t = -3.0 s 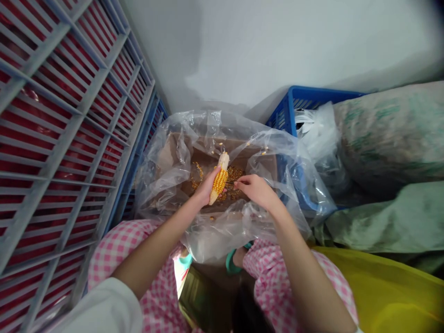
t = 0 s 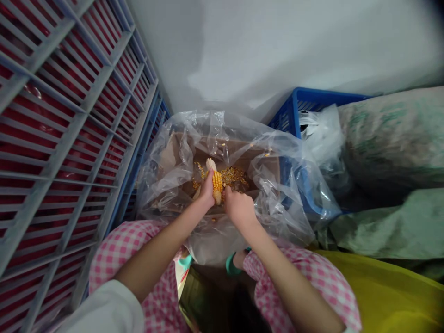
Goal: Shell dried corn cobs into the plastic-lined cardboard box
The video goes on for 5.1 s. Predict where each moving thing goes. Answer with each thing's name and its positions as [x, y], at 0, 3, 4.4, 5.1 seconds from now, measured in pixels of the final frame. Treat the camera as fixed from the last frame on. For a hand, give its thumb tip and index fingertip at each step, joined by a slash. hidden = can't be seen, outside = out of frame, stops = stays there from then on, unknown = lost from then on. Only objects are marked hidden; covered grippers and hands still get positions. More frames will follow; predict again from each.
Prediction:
partly shelled yellow corn cob: [216, 181] [216, 182] [216, 178] [224, 177]
green-handled screwdriver: [225, 189] [232, 186] [233, 185] [239, 177]
left hand: [210, 168]/[220, 172] [212, 170]/[221, 173] [211, 165]/[216, 168] [224, 167]/[225, 172]
right hand: [230, 196]/[228, 195] [235, 188]/[234, 193] [235, 185]/[233, 190] [242, 180]/[240, 185]

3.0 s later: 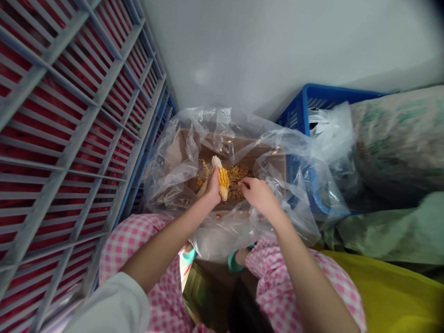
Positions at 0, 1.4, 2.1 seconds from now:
partly shelled yellow corn cob: [221, 179] [222, 175] [230, 174]
green-handled screwdriver: [238, 183] [239, 181] [245, 174]
left hand: [218, 166]/[226, 170] [217, 161]/[222, 165] [231, 163]/[231, 169]
right hand: [241, 185]/[240, 190] [241, 181]/[240, 187] [248, 177]/[247, 182]

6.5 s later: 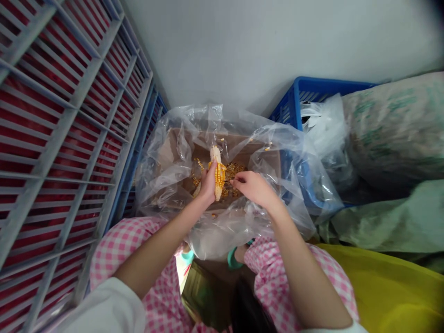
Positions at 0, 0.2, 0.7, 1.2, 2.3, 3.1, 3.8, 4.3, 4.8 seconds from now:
partly shelled yellow corn cob: [219, 173] [219, 173] [217, 172] [211, 174] [209, 169] [228, 170] [226, 173] stops
green-handled screwdriver: [233, 179] [233, 180] [228, 183] [227, 177] [220, 178] hidden hidden hidden hidden
left hand: [216, 160]/[219, 167] [216, 159]/[219, 166] [216, 163]/[213, 169] [205, 162]/[211, 167] [202, 159]/[211, 163] [239, 169]/[233, 158] [229, 163]/[228, 165] [222, 158]/[229, 164] [218, 156]/[228, 163]
right hand: [234, 182]/[235, 190] [234, 182]/[235, 190] [229, 185]/[229, 190] [228, 179]/[228, 183] [222, 177]/[223, 184] [235, 160]/[238, 166] [234, 161]/[238, 169] [234, 162]/[237, 170] [230, 163]/[235, 172]

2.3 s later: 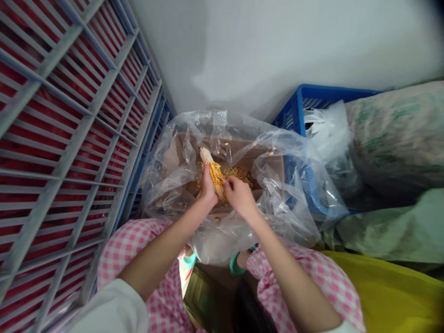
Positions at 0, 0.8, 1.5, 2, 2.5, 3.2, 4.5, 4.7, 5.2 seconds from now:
partly shelled yellow corn cob: [214, 173] [232, 174] [231, 177] [229, 179] [228, 179] [226, 175] [226, 168] [224, 166] [218, 176]
green-handled screwdriver: [224, 181] hidden hidden hidden hidden [242, 170] [239, 177] [235, 179] [237, 172]
left hand: [207, 163]/[215, 167] [243, 173]/[237, 162] [234, 167]/[232, 169] [227, 162]/[234, 168] [223, 160]/[233, 167] [224, 160]/[228, 162] [226, 160]/[226, 155] [226, 164]/[223, 156] [212, 162]/[213, 161]
right hand: [227, 181]/[227, 188] [240, 165]/[243, 170] [239, 165]/[242, 174] [238, 167]/[242, 174] [235, 167]/[240, 176] [245, 162]/[242, 173] [241, 178]/[242, 186] [237, 179]/[238, 187] [235, 174]/[235, 182]

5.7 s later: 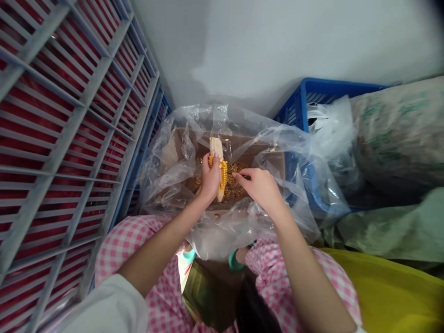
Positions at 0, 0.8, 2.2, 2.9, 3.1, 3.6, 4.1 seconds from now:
green-handled screwdriver: [235, 174] [238, 177] [222, 180] [249, 164] [249, 163] [248, 162] [327, 147]
left hand: [215, 155]/[215, 153] [220, 156]/[220, 152] [209, 160]/[211, 161] [221, 161]/[221, 163] [232, 166]/[222, 164] [230, 161]/[223, 161] [218, 152]/[215, 151]
right hand: [236, 175]/[237, 182] [240, 178]/[243, 189] [228, 177]/[228, 184] [251, 157]/[250, 171] [251, 155]/[250, 170] [247, 154]/[248, 169] [336, 138]/[315, 150]

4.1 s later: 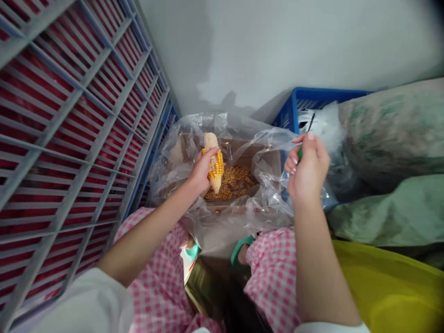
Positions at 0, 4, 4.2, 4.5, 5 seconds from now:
partly shelled yellow corn cob: [214, 164] [218, 146] [216, 145] [212, 139] [210, 145]
left hand: [219, 149]/[216, 149] [221, 130]/[225, 136] [219, 127]/[224, 133] [213, 123]/[217, 126] [212, 130]/[216, 132]

